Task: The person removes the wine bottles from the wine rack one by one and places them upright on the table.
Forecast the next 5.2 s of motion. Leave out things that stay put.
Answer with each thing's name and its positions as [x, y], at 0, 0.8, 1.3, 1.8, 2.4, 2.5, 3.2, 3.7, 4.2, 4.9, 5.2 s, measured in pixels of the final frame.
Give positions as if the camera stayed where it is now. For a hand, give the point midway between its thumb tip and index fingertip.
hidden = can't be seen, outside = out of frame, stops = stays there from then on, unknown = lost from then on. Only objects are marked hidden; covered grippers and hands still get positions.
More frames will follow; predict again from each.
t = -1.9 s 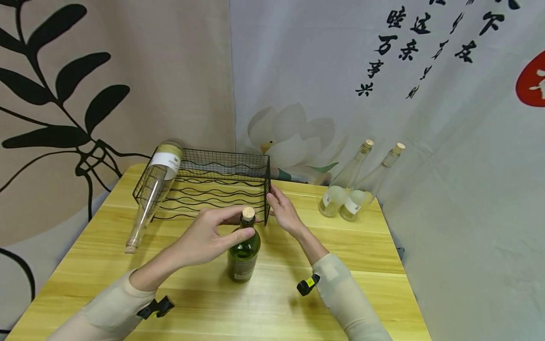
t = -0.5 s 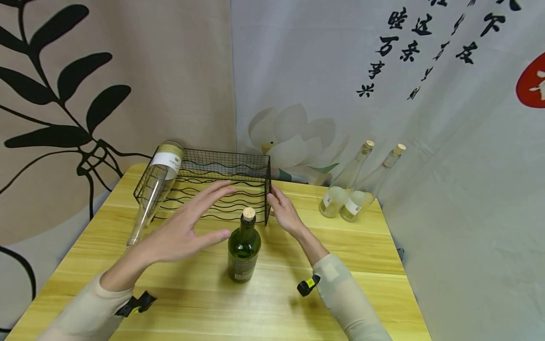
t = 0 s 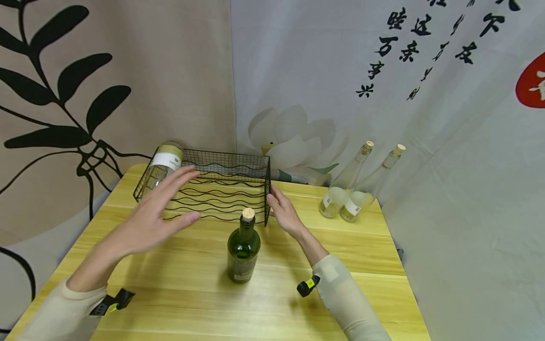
left hand: [195, 192] [150, 171] [134, 168] [129, 177] [134, 183] stops

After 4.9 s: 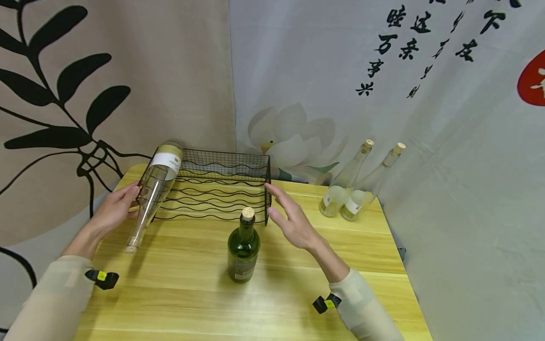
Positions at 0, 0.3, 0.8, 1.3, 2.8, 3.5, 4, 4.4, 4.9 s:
green wine bottle: [244, 249] [244, 249] [244, 249] [244, 249] [245, 248] [254, 245] [264, 240] [272, 236] [280, 228]
right hand: [261, 195] [251, 206] [239, 218] [236, 223] [239, 228] [249, 226] [261, 220] [270, 214] [279, 206]

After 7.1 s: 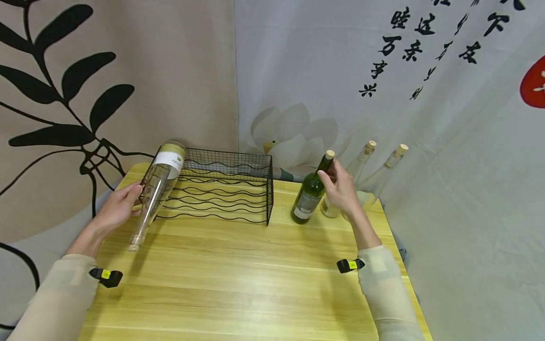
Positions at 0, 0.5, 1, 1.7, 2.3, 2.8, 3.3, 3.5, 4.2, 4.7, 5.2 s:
green wine bottle: [311, 190] [315, 186] [319, 185] stops
right hand: [314, 167] [320, 163] [324, 161] [327, 161] [327, 160] [330, 153] [335, 149] [337, 149] [331, 152] [312, 158] [289, 164]

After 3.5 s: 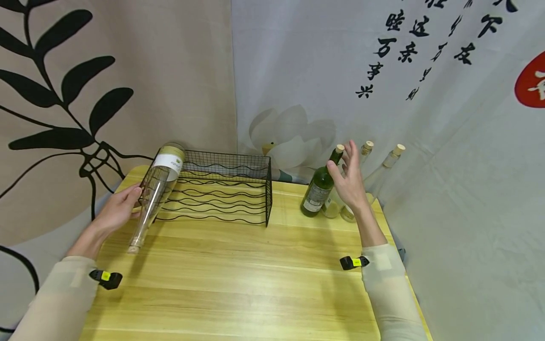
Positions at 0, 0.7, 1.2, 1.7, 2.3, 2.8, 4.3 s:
right hand: [334, 150] [329, 153] [309, 158] [287, 165] [271, 178] [267, 183] [266, 185]

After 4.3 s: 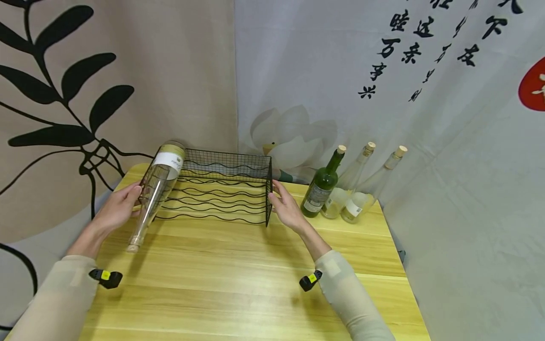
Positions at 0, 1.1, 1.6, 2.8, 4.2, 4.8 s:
left hand: [137, 182] [133, 180] [130, 180] [136, 202] [141, 228] [139, 221]

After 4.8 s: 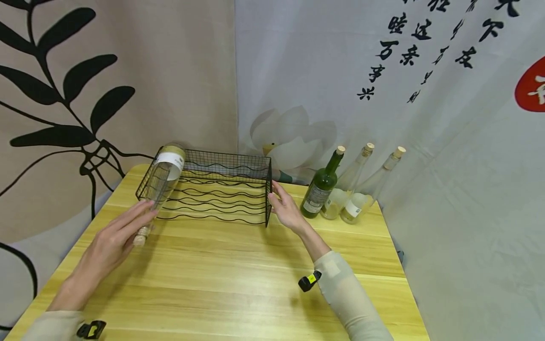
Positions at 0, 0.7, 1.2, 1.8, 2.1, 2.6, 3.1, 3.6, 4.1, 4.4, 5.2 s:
clear glass bottle with white label: [161, 186] [161, 176] [159, 172] [158, 165] [157, 160] [157, 155] [156, 151] [153, 151] [153, 155] [158, 163] [190, 200]
left hand: [139, 221] [150, 200] [149, 189] [145, 168] [143, 160] [145, 146] [142, 139] [136, 134] [133, 130] [140, 135] [183, 164]

